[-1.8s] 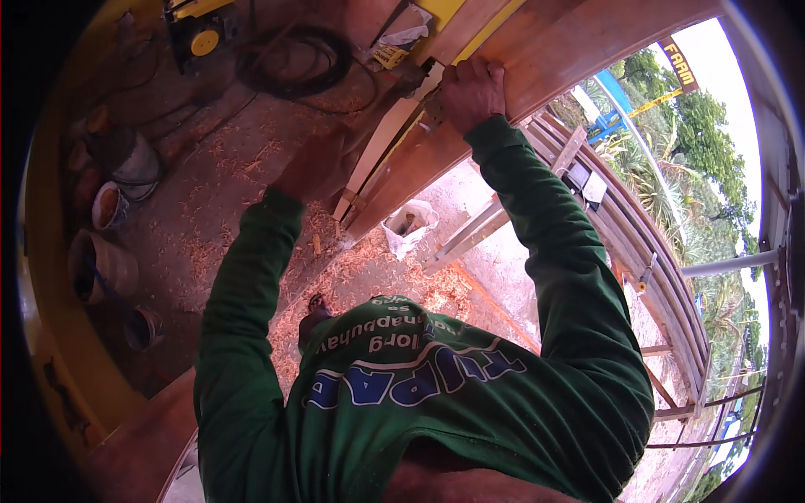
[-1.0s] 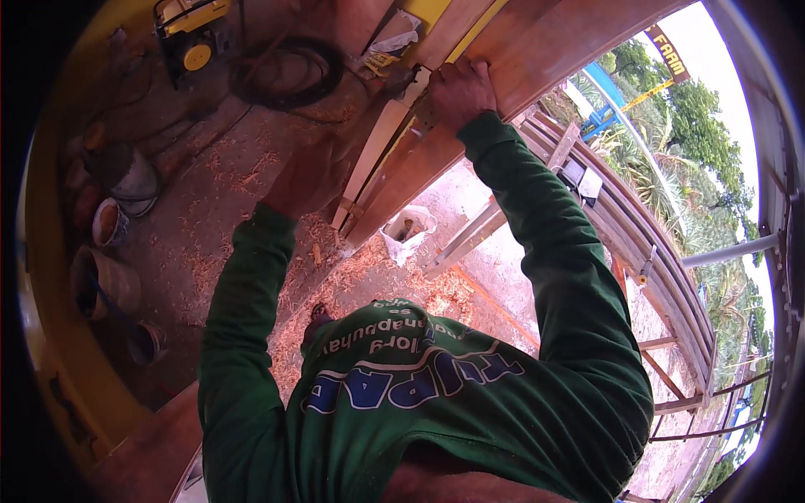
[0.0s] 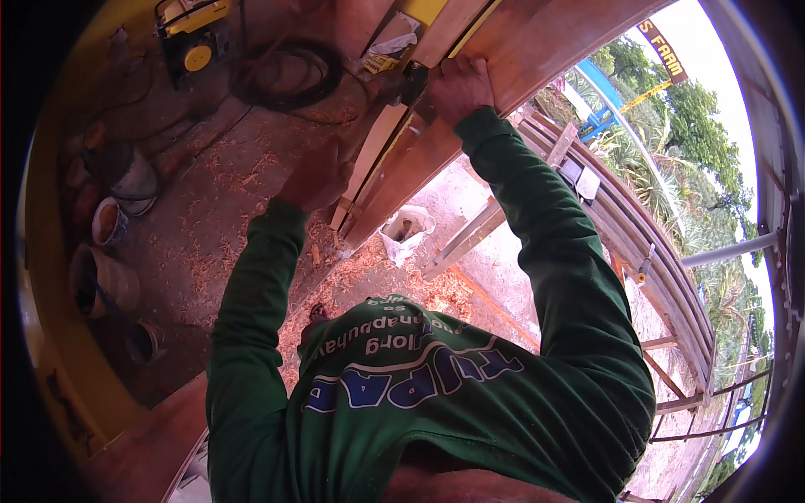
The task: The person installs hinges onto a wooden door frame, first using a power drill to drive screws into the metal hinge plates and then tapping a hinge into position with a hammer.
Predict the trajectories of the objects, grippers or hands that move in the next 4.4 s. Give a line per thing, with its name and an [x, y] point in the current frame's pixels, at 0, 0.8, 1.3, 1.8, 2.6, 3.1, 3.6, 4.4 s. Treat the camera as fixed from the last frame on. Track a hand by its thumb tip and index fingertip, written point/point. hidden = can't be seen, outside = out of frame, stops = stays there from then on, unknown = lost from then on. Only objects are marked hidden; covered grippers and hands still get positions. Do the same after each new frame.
claw hammer with wooden handle: [357, 136] [343, 176] [351, 198] [362, 201] [376, 234] [631, 219] [646, 222] hidden
left hand: [350, 159]/[341, 145] [357, 192]/[350, 189] [363, 186]/[363, 192] [371, 189]/[374, 197] [391, 250]/[383, 247] [622, 228]/[624, 212] [643, 233]/[643, 221] [210, 308]/[205, 315]
right hand: [441, 82]/[444, 74] [401, 85]/[416, 81] [397, 80]/[410, 78] [385, 86]/[401, 83] [470, 213]/[481, 219] [539, 310]/[533, 313] [543, 318]/[539, 319] [396, 285]/[398, 286]

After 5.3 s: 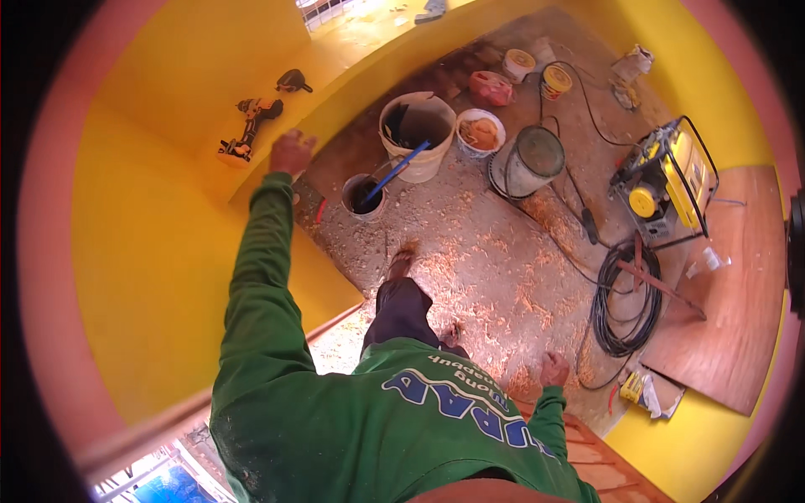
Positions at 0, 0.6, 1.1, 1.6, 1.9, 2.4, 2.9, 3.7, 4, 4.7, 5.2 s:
yellow and black cordless drill: [250, 127] [262, 97] [269, 92] [440, 159] [587, 389] [595, 405] [590, 428] [528, 497] [533, 491] [538, 502] outside
small metal screw: hidden hidden hidden hidden hidden [654, 445] hidden hidden hidden outside outside
left hand: [314, 137]/[303, 138] [278, 96]/[261, 91] [274, 94]/[263, 95] [465, 178]/[466, 170] [577, 414]/[584, 405] [578, 425]/[592, 416] [569, 436]/[583, 438] [542, 489]/[533, 499] [543, 483]/[538, 485] [548, 498]/[544, 502] outside
right hand: [545, 357]/[544, 356] [500, 277]/[499, 280] [496, 298]/[495, 302] [616, 280]/[613, 276] [665, 406]/[666, 402] [652, 460]/[658, 452] [630, 466]/[631, 460] outside outside outside outside

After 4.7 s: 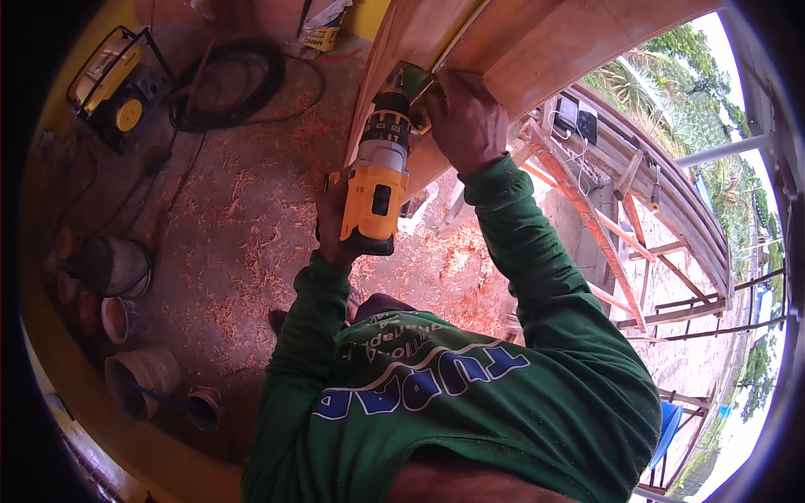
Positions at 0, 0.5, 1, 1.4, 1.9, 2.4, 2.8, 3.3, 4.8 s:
yellow and black cordless drill: [375, 182] [355, 201] [364, 193] [367, 199] [373, 195] [371, 195] [369, 190] [365, 195] [361, 192]
small metal screw: [401, 75] [378, 93] [374, 85] hidden hidden hidden hidden hidden hidden
left hand: [346, 178]/[372, 170] [338, 209]/[353, 180] [352, 193]/[363, 181] [350, 202]/[361, 177] [377, 217]/[355, 174] [372, 211]/[350, 170] [362, 201]/[349, 163] [359, 207]/[348, 168] [354, 198]/[350, 161]
right hand: [439, 97]/[443, 83] [412, 114]/[409, 93] [390, 91]/[388, 81] [391, 91]/[383, 92] [375, 100]/[367, 99] [377, 100]/[370, 97] [372, 94]/[364, 87] [377, 101]/[368, 98] [383, 88]/[372, 94]

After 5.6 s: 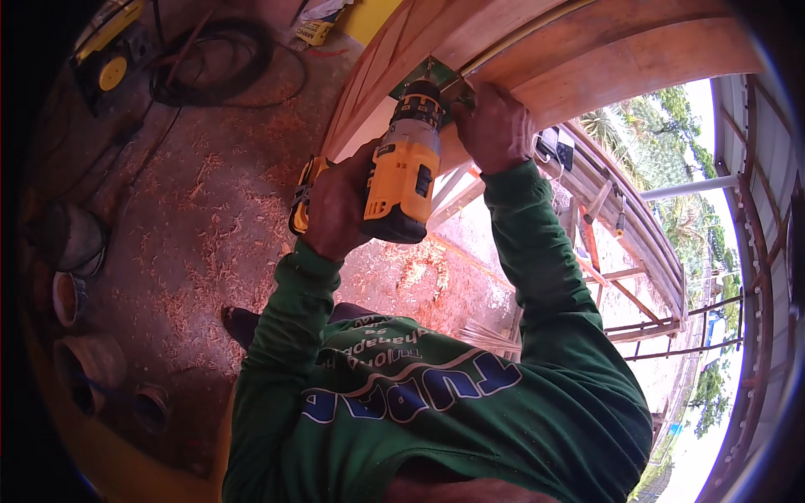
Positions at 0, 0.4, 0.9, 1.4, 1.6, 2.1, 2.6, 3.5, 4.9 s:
yellow and black cordless drill: [401, 170] [401, 174] [435, 156] [430, 161] [417, 165] [407, 172] [405, 174] [401, 183] [412, 184]
left hand: [412, 206]/[397, 146] [409, 218]/[395, 164] [439, 200]/[439, 162] [442, 195]/[434, 164] [423, 198]/[420, 152] [410, 201]/[403, 153] [408, 208]/[395, 157] [406, 216]/[385, 158] [405, 193]/[388, 150]
right hand: [464, 103]/[475, 98] [457, 93]/[468, 89] [415, 144]/[419, 129] [446, 112]/[432, 107] [450, 99]/[429, 90] [444, 95]/[414, 90] [449, 86]/[413, 91] [431, 77]/[413, 81] [423, 71]/[414, 74]

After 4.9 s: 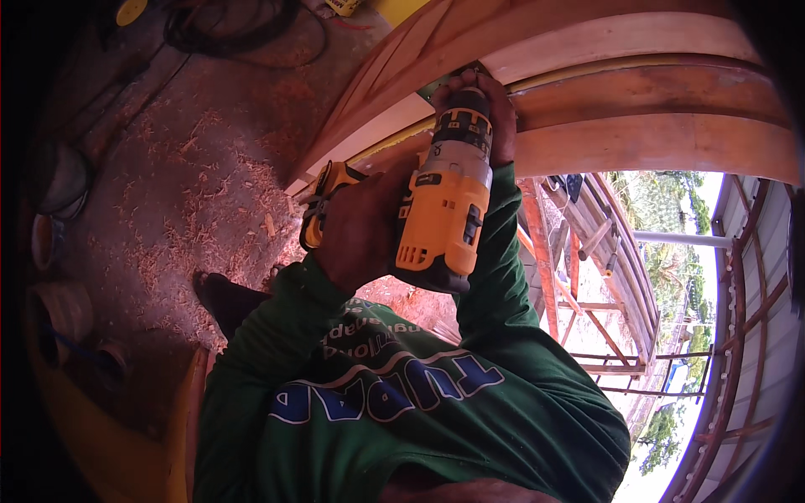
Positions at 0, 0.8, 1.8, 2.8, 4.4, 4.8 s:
yellow and black cordless drill: [443, 201] [504, 185] [483, 186] [451, 201] [446, 214] [450, 212]
small metal screw: hidden [505, 67] hidden [478, 75] hidden hidden
left hand: [433, 210]/[423, 156] [515, 213]/[499, 161] [491, 222]/[490, 173] [449, 235]/[445, 172] [444, 244]/[441, 185] [442, 241]/[435, 180]
right hand: [482, 78]/[471, 78] [529, 104]/[501, 101] [497, 107]/[459, 93] [503, 110]/[466, 86] [482, 107]/[466, 88] [486, 105]/[466, 89]

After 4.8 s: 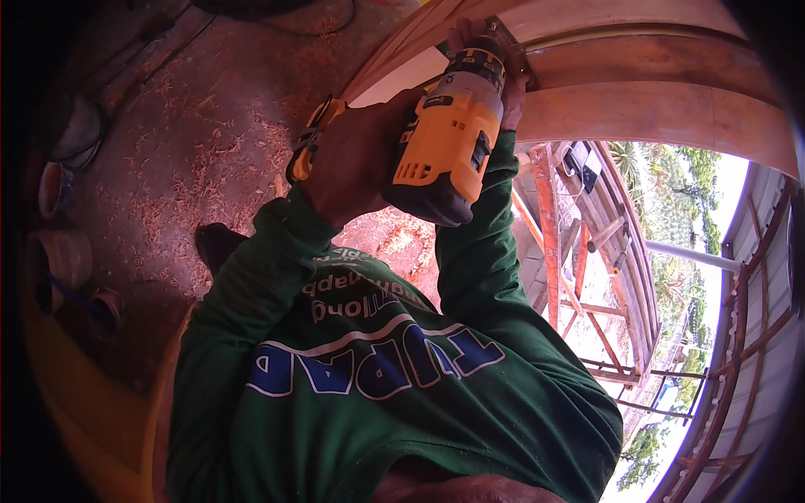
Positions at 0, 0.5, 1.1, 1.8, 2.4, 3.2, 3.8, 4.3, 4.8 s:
yellow and black cordless drill: [449, 138] [447, 134] [449, 126] [453, 117] [468, 122] [471, 119] [450, 114] [459, 99] [443, 103]
right hand: [499, 46]/[479, 29] [503, 41]/[481, 27] [505, 47]/[491, 34] [508, 35]/[495, 22] [489, 36]/[501, 29] [505, 34]/[520, 24] [501, 23]/[511, 18] [514, 32]/[502, 24] [539, 54]/[492, 53]

